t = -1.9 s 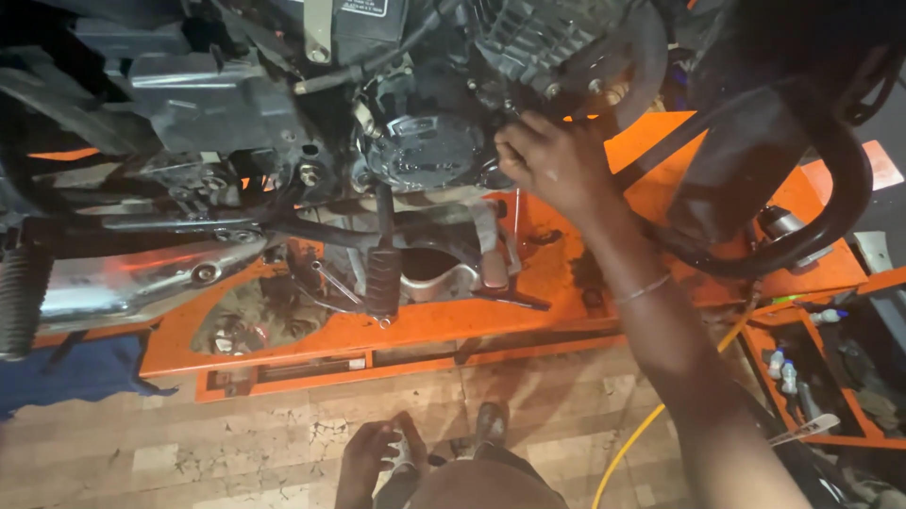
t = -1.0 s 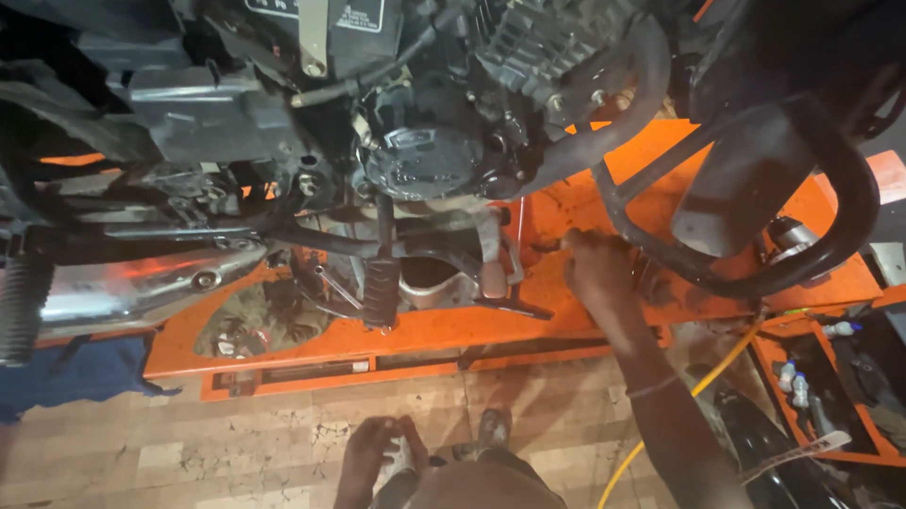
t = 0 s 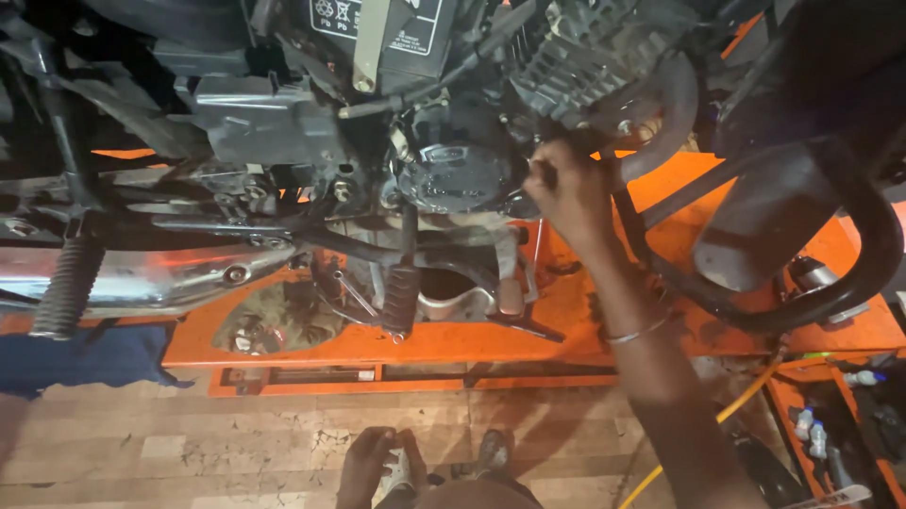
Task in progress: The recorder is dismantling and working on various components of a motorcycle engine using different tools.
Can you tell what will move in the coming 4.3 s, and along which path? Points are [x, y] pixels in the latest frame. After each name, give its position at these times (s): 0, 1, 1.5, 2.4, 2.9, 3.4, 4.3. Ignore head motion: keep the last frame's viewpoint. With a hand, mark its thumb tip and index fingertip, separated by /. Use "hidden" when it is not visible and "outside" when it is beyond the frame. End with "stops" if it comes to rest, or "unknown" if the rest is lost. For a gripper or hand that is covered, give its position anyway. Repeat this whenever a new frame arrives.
dirty olive rag: [278, 320] [278, 320] [278, 320] [278, 320] [272, 308] [459, 406] [294, 331]
left hand: [388, 436]/[392, 435] [403, 420]/[404, 424] [383, 445]/[387, 449] [301, 373]/[302, 364] [254, 315]/[249, 313] [298, 418]/[290, 399] [352, 380]/[324, 355]
right hand: [530, 177]/[537, 163] [529, 149]/[529, 140] [523, 144]/[528, 154] [558, 324]/[560, 319] [471, 425]/[463, 397] [460, 373]/[461, 378] [529, 344]/[526, 324]

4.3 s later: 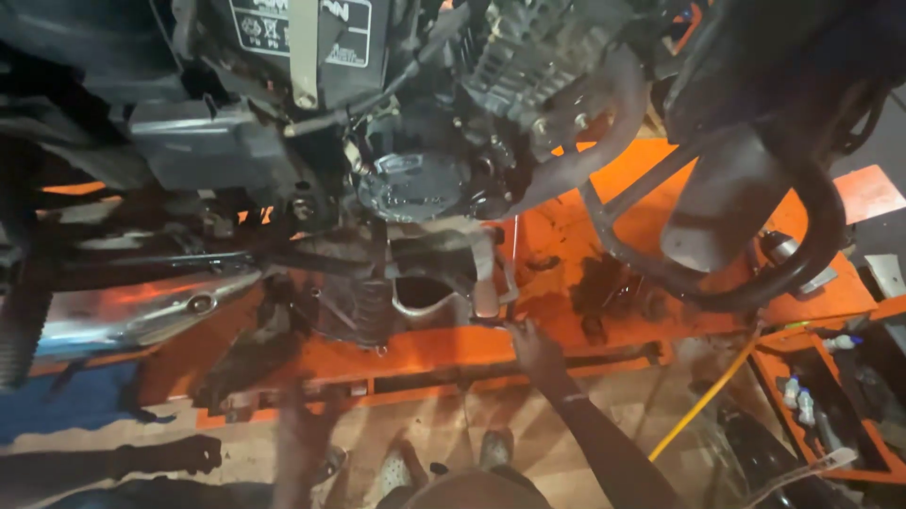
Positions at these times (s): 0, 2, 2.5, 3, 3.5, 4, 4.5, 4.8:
T-handle socket wrench: [514, 276] hidden hidden [557, 297] [573, 282] [572, 288] [579, 308] [565, 303]

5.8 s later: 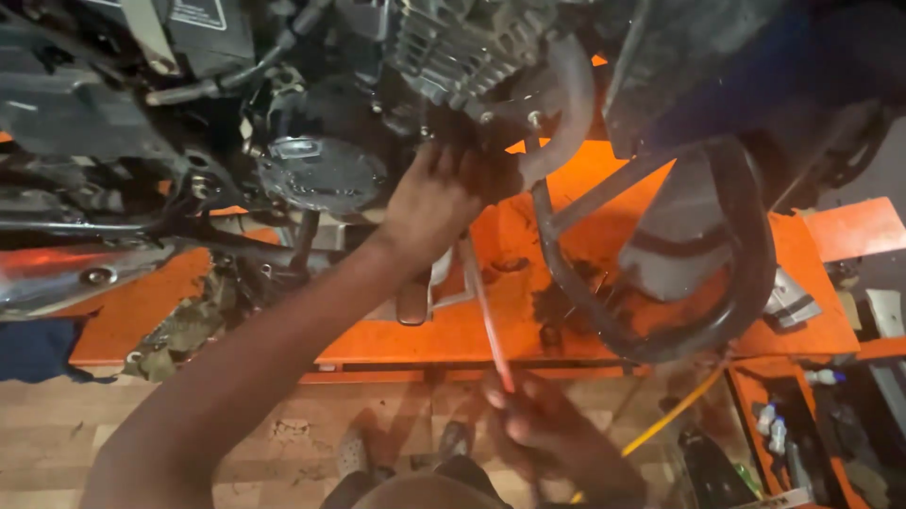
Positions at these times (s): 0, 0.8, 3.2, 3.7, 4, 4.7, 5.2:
T-handle socket wrench: [495, 346] [581, 412] [335, 366] [444, 346] [439, 332] [423, 343] [506, 348]
small engine cover bolt: hidden [509, 326] hidden [508, 354] stops
left hand: [467, 191]/[474, 166] [503, 347]/[494, 339] outside [420, 310]/[433, 289] [455, 251]/[440, 228] [439, 190]/[458, 158] [441, 178]/[447, 157]
right hand: [510, 430]/[499, 402] [590, 483]/[579, 453] [427, 432]/[389, 404] [465, 411]/[424, 392] [449, 425]/[426, 408] [438, 429]/[396, 384] [529, 448]/[516, 424]

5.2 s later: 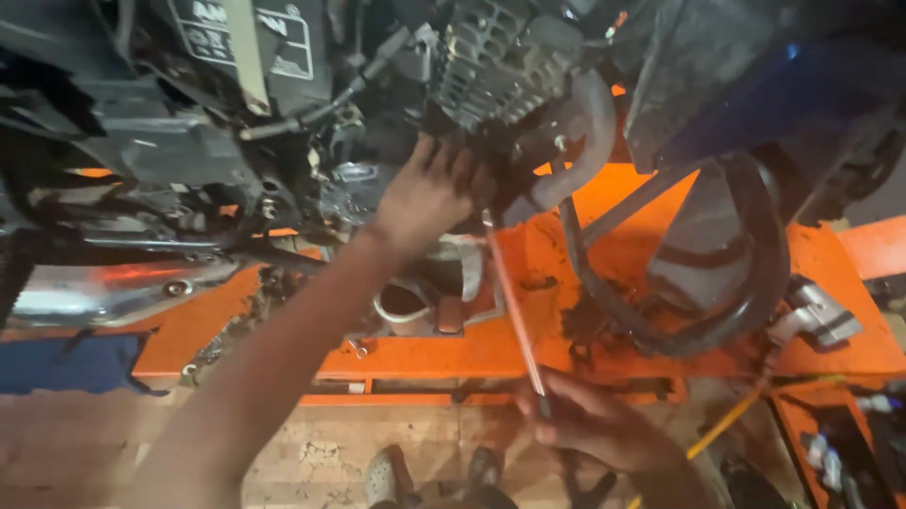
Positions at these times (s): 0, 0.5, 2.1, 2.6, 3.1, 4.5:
T-handle socket wrench: [524, 339] [622, 430] [417, 284] [417, 299] [416, 308] [423, 318]
small engine cover bolt: hidden [543, 329] [499, 325] stops
left hand: [462, 187]/[467, 169] [543, 350]/[543, 338] [447, 464]/[402, 427] unknown
right hand: [548, 429]/[534, 411] [621, 472]/[611, 469] unknown

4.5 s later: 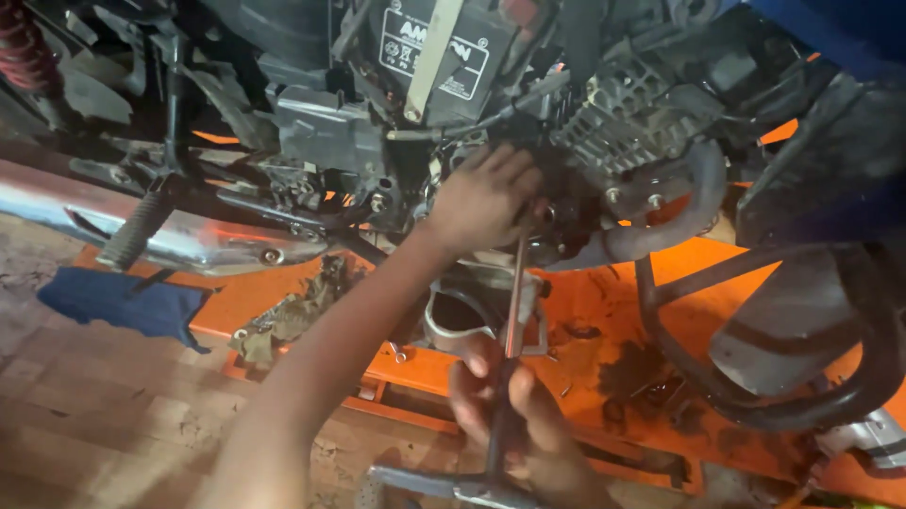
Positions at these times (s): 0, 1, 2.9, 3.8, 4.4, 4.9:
T-handle socket wrench: [512, 325] [530, 342] [429, 290] [447, 310] [460, 311] [452, 308]
left hand: [539, 211]/[530, 188] [534, 213]/[532, 191] [334, 433]/[347, 433] [458, 283]/[461, 257] [494, 183]/[482, 151] [491, 180]/[482, 145]
right hand: [535, 370]/[493, 370] [547, 404]/[504, 355] unknown

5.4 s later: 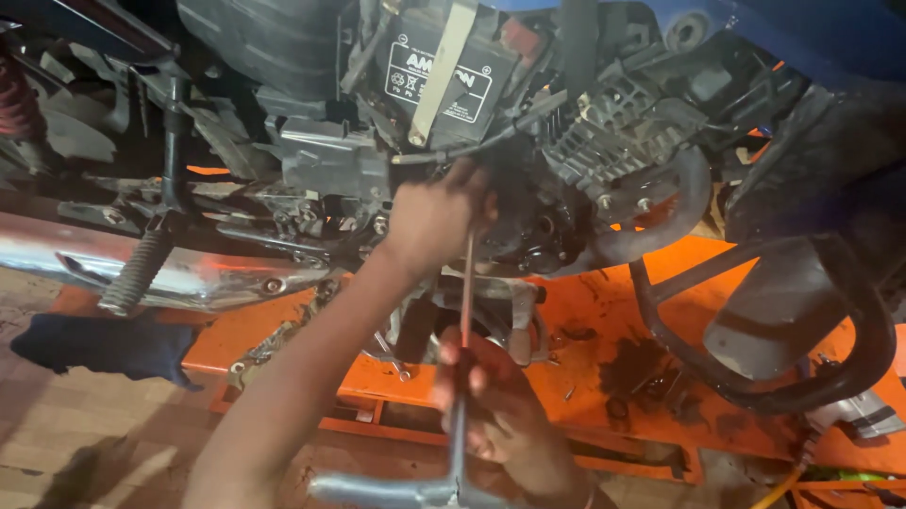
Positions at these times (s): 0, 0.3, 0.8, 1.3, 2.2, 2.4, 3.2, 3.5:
T-handle socket wrench: [464, 332] [476, 337] [585, 371] [530, 403] [404, 365] [406, 333] [372, 323] [378, 367]
left hand: [491, 202]/[481, 174] [481, 207]/[481, 179] [456, 193]/[465, 176] [481, 200]/[477, 187] [385, 294]/[397, 312] [409, 276]/[425, 283] [448, 508]/[480, 449] [391, 281]/[389, 281]
right hand: [482, 372]/[449, 359] [493, 365]/[464, 364] [607, 441]/[573, 430] [539, 491]/[510, 476] [404, 398]/[380, 385] [402, 360]/[380, 340] [364, 428]/[363, 407] [329, 425]/[347, 401]

